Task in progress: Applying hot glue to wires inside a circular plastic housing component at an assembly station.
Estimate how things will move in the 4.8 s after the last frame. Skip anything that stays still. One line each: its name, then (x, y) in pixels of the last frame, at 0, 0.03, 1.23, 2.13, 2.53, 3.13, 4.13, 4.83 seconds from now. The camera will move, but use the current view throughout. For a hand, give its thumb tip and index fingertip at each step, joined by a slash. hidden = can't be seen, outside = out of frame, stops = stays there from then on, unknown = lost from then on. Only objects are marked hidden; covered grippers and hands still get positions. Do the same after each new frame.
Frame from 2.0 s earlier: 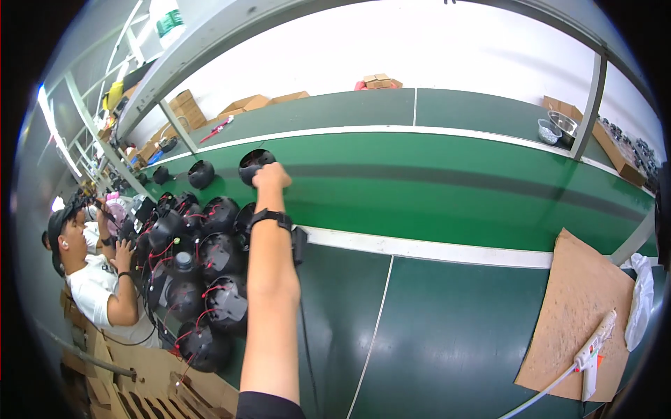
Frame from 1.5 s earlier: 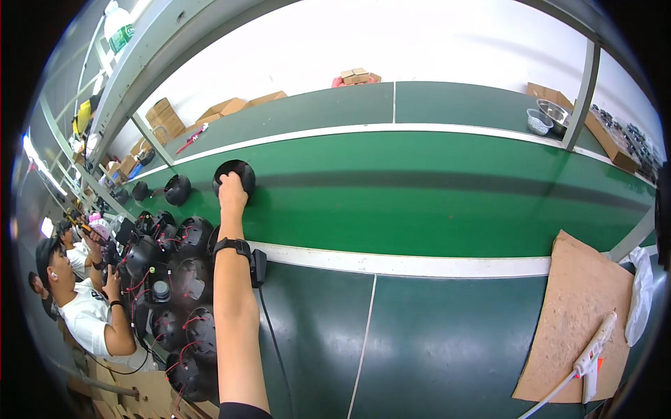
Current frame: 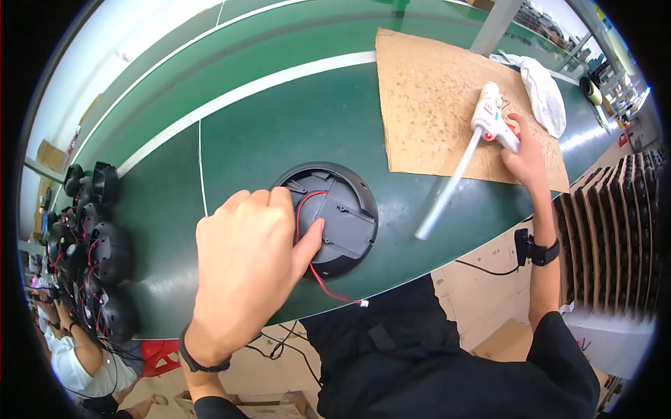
round black plastic housing with wires: (327, 218) (328, 218) (322, 222) (289, 224) (286, 218) (289, 224) (245, 228) (259, 231)
white hot glue gun: (490, 115) (494, 116) (417, 197) (450, 184) (454, 183) (453, 231) (450, 224) (495, 204)
left hand: (308, 224)/(282, 219) (308, 227)/(282, 223) (347, 137)/(352, 139) (265, 189)/(272, 181) (257, 193)/(276, 172) (290, 171)/(290, 166) (248, 199)/(257, 194) (244, 210)/(251, 196)
right hand: (510, 152)/(511, 118) (512, 151)/(514, 118) (466, 258)/(451, 192) (462, 255)/(483, 165) (472, 256)/(475, 170) (485, 283)/(479, 209) (474, 287)/(480, 221) (510, 275)/(489, 161)

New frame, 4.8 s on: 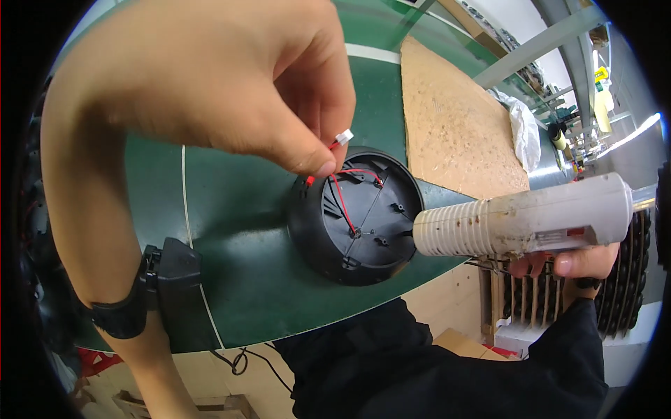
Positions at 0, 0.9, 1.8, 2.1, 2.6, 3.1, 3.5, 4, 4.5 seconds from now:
round black plastic housing with wires: (356, 216) (346, 158) (307, 75) stops
white hot glue gun: (535, 220) (476, 135) (482, 132) stops
left hand: (333, 183)/(340, 167) (313, 208)/(339, 94) (308, 119)/(285, 18) (303, 120)/(286, 19) (306, 119)/(288, 24) (303, 122)/(287, 28) (305, 122)/(286, 28) (303, 122)/(283, 22) (307, 120)/(282, 18)
right hand: (556, 268)/(533, 188) (489, 160)/(496, 139) (453, 221)/(450, 209) (453, 220)/(451, 207) (414, 243)/(409, 230) (421, 255)/(415, 243) (420, 251)/(416, 229) (422, 248)/(417, 228) (420, 247)/(415, 234)

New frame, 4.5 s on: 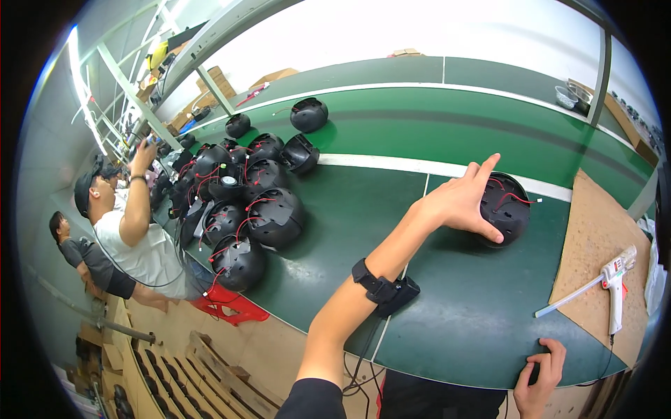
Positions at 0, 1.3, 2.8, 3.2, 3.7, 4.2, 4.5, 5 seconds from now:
round black plastic housing with wires: (503, 208) (510, 252) (518, 277) (532, 248) (536, 236) stops
round black plastic housing with wires: (308, 115) (308, 115) (386, 158) (435, 313) (499, 333) (486, 337) stops
white hot glue gun: (615, 271) (615, 271) (615, 271) (615, 271) (616, 269) (617, 265) (645, 293) (595, 366)
left hand: (496, 244)/(490, 155) (508, 287)/(533, 199) (375, 177)/(382, 155) (403, 350)/(422, 340) (474, 347)/(501, 330) (484, 315)/(487, 307) (496, 302)/(499, 295) (520, 296)/(511, 286)
right hand: (533, 363)/(535, 352) (520, 372)/(526, 372) (529, 362)/(529, 359) (528, 322)/(530, 301) (616, 327)/(632, 296) (612, 307)/(624, 280) (630, 334)/(626, 311) (584, 413)/(588, 361)

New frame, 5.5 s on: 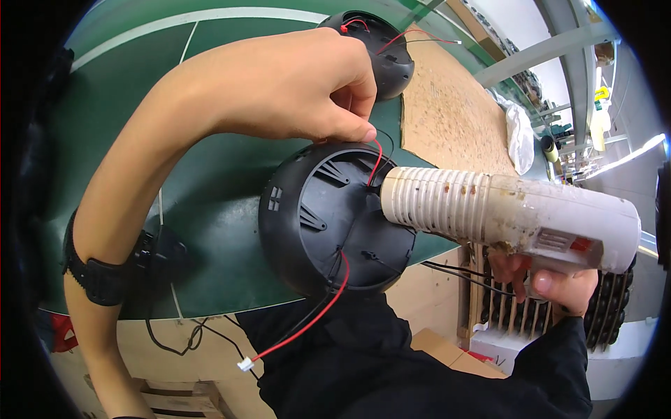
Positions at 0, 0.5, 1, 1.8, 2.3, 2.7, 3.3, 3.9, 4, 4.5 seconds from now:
round black plastic housing with wires: (337, 220) (337, 220) (332, 228) (341, 205) (344, 217) (335, 219) (334, 212) (334, 211) (338, 209) (357, 219)
white hot glue gun: (529, 217) (526, 227) (527, 241) (527, 232) (521, 278) (516, 273) (520, 267) (523, 253) (534, 259) (519, 125)
left hand: (365, 132)/(332, 122) (346, 127)/(324, 114) (310, 166)/(323, 151) (312, 373)/(258, 342) (338, 152)/(293, 121) (302, 166)/(284, 147) (216, 207)/(241, 196) (212, 198)/(243, 185) (205, 183)/(236, 171) (217, 181)/(216, 126)
right hand: (534, 293)/(531, 191) (514, 293)/(537, 216) (512, 288)/(517, 237) (510, 293)/(496, 242) (521, 325)/(512, 287) (531, 323)/(517, 286) (526, 317)/(516, 281) (540, 291)/(539, 247) (547, 282)/(553, 266) (508, 151)/(503, 138)

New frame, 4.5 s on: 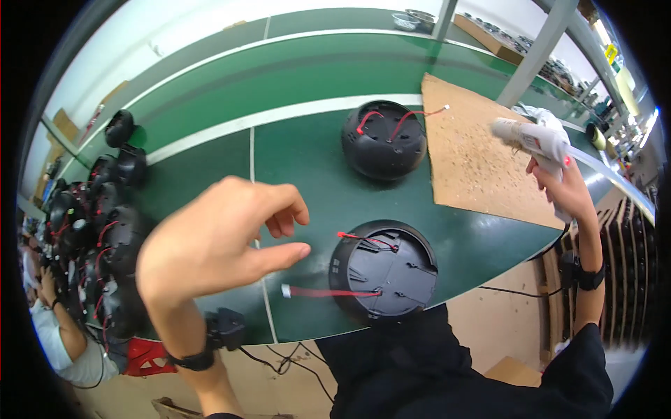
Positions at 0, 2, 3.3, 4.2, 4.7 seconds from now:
round black plastic housing with wires: (384, 139) hidden outside hidden hidden
round black plastic housing with wires: (384, 270) (217, 284) hidden hidden hidden
left hand: (299, 257)/(293, 226) (273, 277)/(213, 228) unknown
right hand: (534, 173)/(529, 161) (385, 141)/(379, 111) outside unknown

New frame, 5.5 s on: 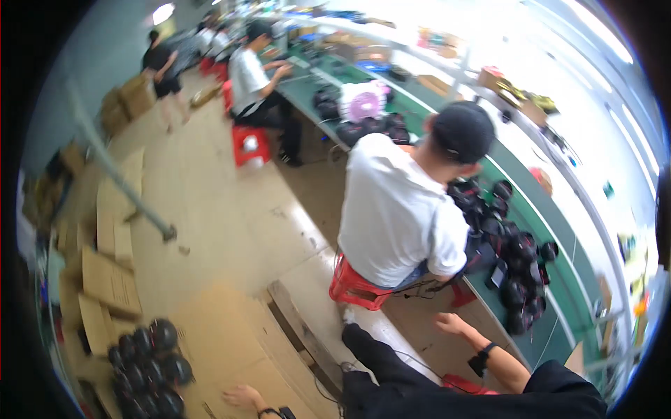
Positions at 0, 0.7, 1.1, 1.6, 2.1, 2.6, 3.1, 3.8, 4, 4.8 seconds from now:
left hand: (234, 391)/(220, 395) (337, 359)/(330, 361) (472, 356)/(472, 354) (506, 360)/(521, 337) (503, 359)/(520, 336) unknown
right hand: (432, 325)/(430, 321) outside (481, 409)/(476, 409) outside (490, 413)/(489, 408) outside outside (562, 393)/(562, 400) (562, 395)/(561, 399) (562, 400)/(559, 407)

